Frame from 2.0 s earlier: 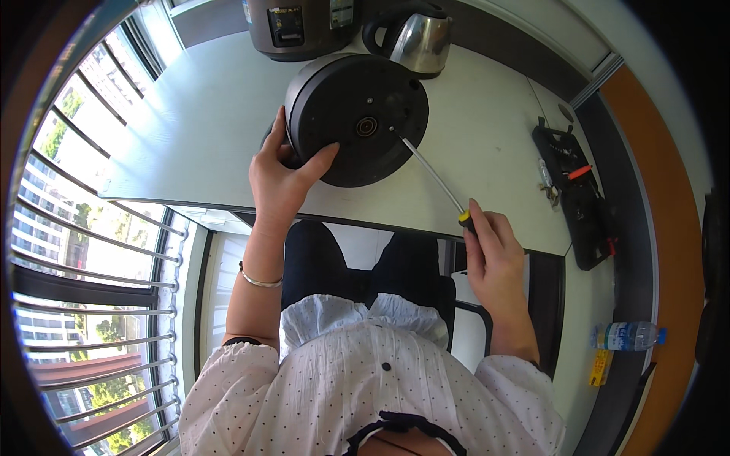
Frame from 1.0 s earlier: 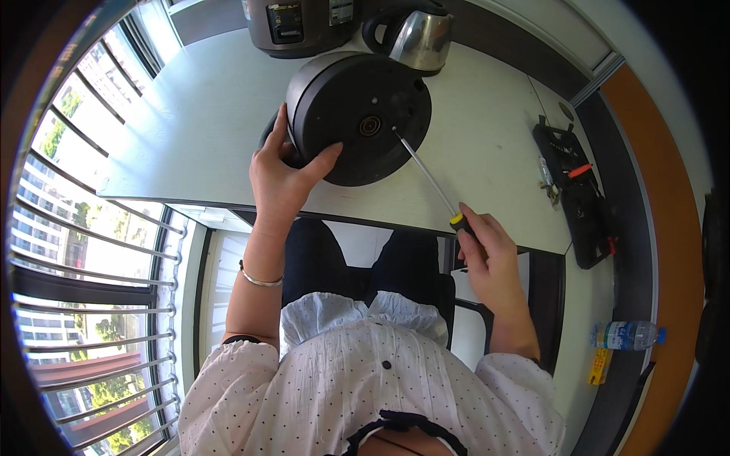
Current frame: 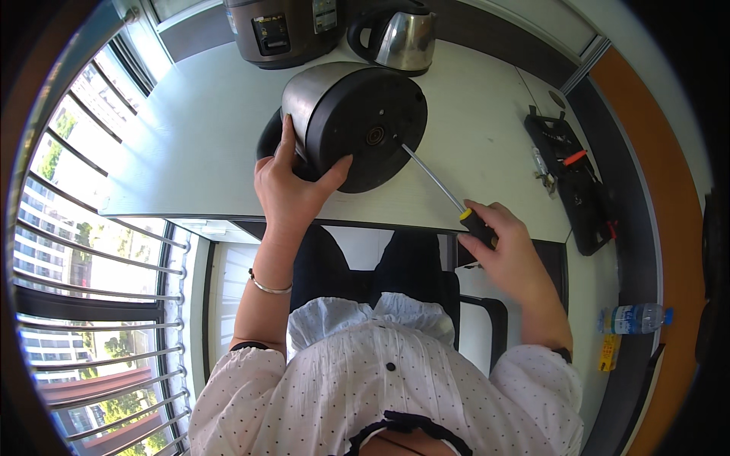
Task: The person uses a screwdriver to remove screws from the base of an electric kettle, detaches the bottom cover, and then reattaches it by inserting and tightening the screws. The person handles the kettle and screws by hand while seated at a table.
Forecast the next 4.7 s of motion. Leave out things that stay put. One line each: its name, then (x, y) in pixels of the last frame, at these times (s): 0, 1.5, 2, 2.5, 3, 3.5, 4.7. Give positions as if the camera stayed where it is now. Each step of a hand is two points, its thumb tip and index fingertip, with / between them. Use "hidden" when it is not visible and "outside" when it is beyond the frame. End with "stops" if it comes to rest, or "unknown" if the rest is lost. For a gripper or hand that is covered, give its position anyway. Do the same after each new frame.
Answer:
black and yellow screwdriver: (465, 213) (449, 227) (454, 226) (454, 230) (465, 218) (458, 228) (445, 234)
right hand: (464, 238)/(468, 206) (438, 239)/(433, 223) (451, 232)/(453, 221) (448, 247)/(439, 227) (464, 227)/(471, 212) (466, 217)/(445, 232) (452, 223)/(438, 226)

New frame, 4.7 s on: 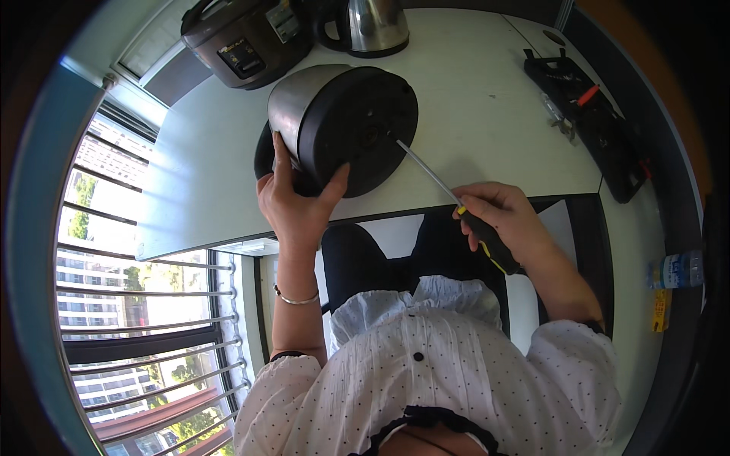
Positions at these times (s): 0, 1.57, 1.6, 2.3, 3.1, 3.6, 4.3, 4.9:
stainless steel electric kettle: (292, 100) (293, 97) (293, 98) (290, 97) (284, 97) (281, 98) (269, 105) (298, 111)
round black kettle bottom cover: (364, 132) (359, 131) (359, 132) (357, 133) (348, 130) (348, 129) (337, 128) (298, 111)
black and yellow screwdriver: (461, 210) (469, 219) (468, 220) (479, 212) (457, 198) (459, 208) (453, 198) (462, 124)
small metal screw: hidden hidden hidden hidden hidden hidden (386, 118) (416, 86)
left hand: (344, 172)/(279, 139) (338, 169)/(275, 139) (338, 169)/(275, 140) (334, 170)/(274, 138) (323, 165)/(270, 135) (324, 165)/(270, 138) (311, 161)/(264, 141) (270, 140)/(267, 146)
right hand: (464, 196)/(453, 202) (431, 207)/(428, 222) (430, 208)/(425, 225) (442, 191)/(431, 207) (425, 199)/(422, 202) (426, 196)/(413, 207) (437, 182)/(414, 198) (460, 132)/(465, 137)

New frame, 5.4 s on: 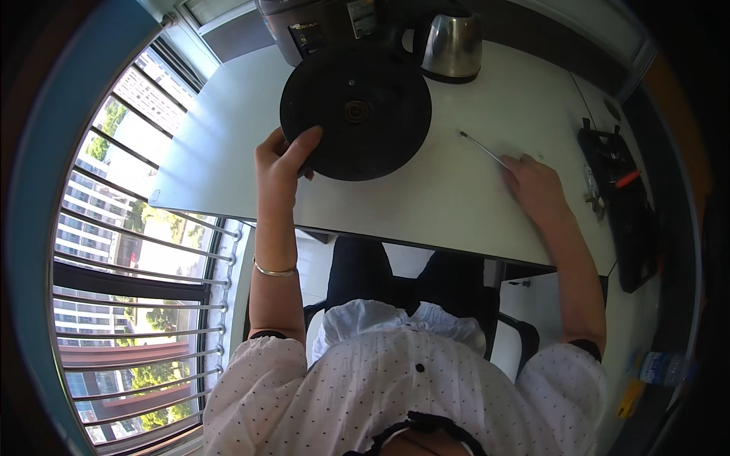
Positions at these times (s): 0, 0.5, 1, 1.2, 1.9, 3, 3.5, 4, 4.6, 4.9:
stainless steel electric kettle: (355, 112) (362, 113) (369, 115) (372, 115) (367, 116) (362, 115) (366, 117) (368, 122) (375, 131) (349, 85)
round black kettle bottom cover: (356, 112) (362, 113) (368, 113) (369, 114) (365, 114) (359, 113) (363, 116) (366, 119) (375, 129) (389, 135)
black and yellow screwdriver: (506, 168) (473, 151) (508, 183) stops
left hand: (318, 131)/(314, 136) (322, 131)/(317, 124) (328, 134)/(312, 113) (330, 136)/(312, 113) (327, 133)/(312, 112) (303, 132)/(319, 137) (314, 138)/(320, 129) (317, 140)/(321, 127) (335, 159)/(310, 120) (352, 166)/(316, 113)
right hand: (509, 173)/(506, 163) (505, 160)/(493, 138) (468, 136)/(464, 130) (463, 134)/(461, 129) (446, 135)/(451, 81) (415, 91)/(412, 48) (419, 100)/(418, 56) (422, 108)/(426, 62) (433, 121)/(441, 50) (432, 135)/(429, 72)

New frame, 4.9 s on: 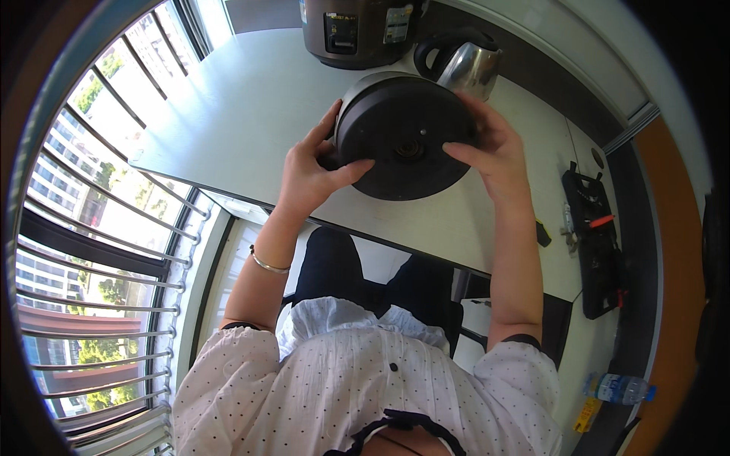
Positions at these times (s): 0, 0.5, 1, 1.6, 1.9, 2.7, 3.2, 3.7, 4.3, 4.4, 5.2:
stainless steel electric kettle: (382, 84) (385, 104) (389, 111) (389, 114) (390, 113) (394, 120) (392, 123) (389, 126) (398, 114) stops
round black kettle bottom cover: (407, 141) (419, 166) (424, 175) (428, 176) (435, 175) (434, 197) (428, 209) (426, 208) (431, 182) (433, 178) (429, 176)
left hand: (365, 162)/(338, 103) (377, 189)/(352, 114) (380, 195)/(357, 118) (384, 196)/(360, 119) (391, 196)/(363, 120) (385, 211)/(354, 123) (364, 219)/(342, 128) (359, 223)/(339, 139) (422, 209)/(434, 212) (430, 201)/(440, 203) (428, 196)/(437, 192)
right hand: (449, 150)/(458, 94) (463, 180)/(464, 139) (471, 197)/(460, 157) (471, 201)/(460, 156) (463, 196)/(461, 153) (455, 218)/(461, 185) (455, 227)/(456, 194) (455, 229)/(458, 195) (456, 203)/(454, 159) (457, 200)/(452, 157) (451, 195)/(445, 149)

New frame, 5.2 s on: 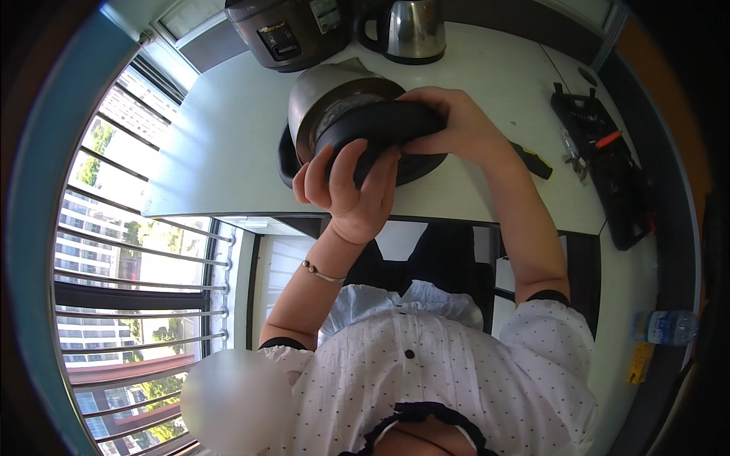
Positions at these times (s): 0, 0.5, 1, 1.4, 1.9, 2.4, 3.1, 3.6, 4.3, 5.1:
round black kettle bottom cover: (382, 139) (386, 136) (384, 134) (385, 135) (385, 136) (387, 139) (386, 137) (390, 165) (378, 150) (381, 173)
left hand: (389, 159)/(392, 153) (388, 157)/(394, 153) (390, 156)/(395, 150) (390, 156)/(395, 146) (387, 159)/(398, 150) (389, 152)/(357, 114) (376, 150)/(351, 115) (372, 150)/(346, 118) (360, 158)/(323, 130) (361, 188)/(328, 167)
right hand: (410, 151)/(392, 109) (413, 153)/(391, 108) (411, 152)/(391, 107) (410, 153)/(392, 111) (412, 152)/(393, 108) (412, 151)/(394, 111) (416, 152)/(396, 104) (402, 271)/(400, 264) (389, 278)/(391, 278) (543, 138)/(546, 137)

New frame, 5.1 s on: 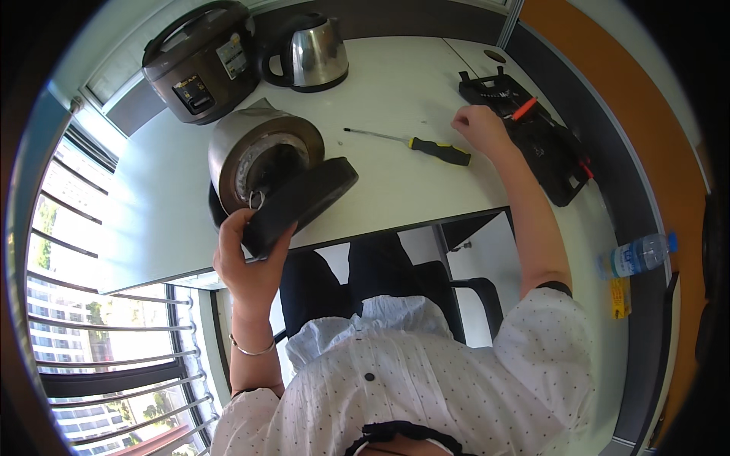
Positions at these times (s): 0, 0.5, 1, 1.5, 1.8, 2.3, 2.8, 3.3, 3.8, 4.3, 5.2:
stainless steel electric kettle: (262, 154) (262, 154) (262, 154) (262, 154) (262, 154) (262, 154) (262, 154) (197, 148) (191, 172) (209, 176) (203, 167)
round black kettle bottom cover: (302, 205) (300, 210) (313, 219) (306, 220) (302, 214) (282, 194) (279, 176) (271, 171) (274, 175) (288, 168) (283, 170)
left hand: (287, 224)/(252, 212) (284, 233)/(251, 221) (291, 248)/(266, 234) (294, 245)/(267, 229) (291, 238)/(264, 222) (282, 211)/(245, 194) (267, 193)/(226, 173) (249, 190)/(209, 169) (256, 205)/(205, 183) (273, 223)/(227, 199) (259, 219)/(219, 192)
right hand: (456, 127)/(459, 125) (431, 112)/(432, 109) (346, 143)/(343, 141) (415, 96)/(415, 97) (436, 108)/(434, 108) (358, 148)/(353, 113) (315, 174)/(316, 120) (305, 168)/(312, 119) (313, 159)/(319, 114) (330, 145)/(334, 112) (337, 150)/(340, 118)

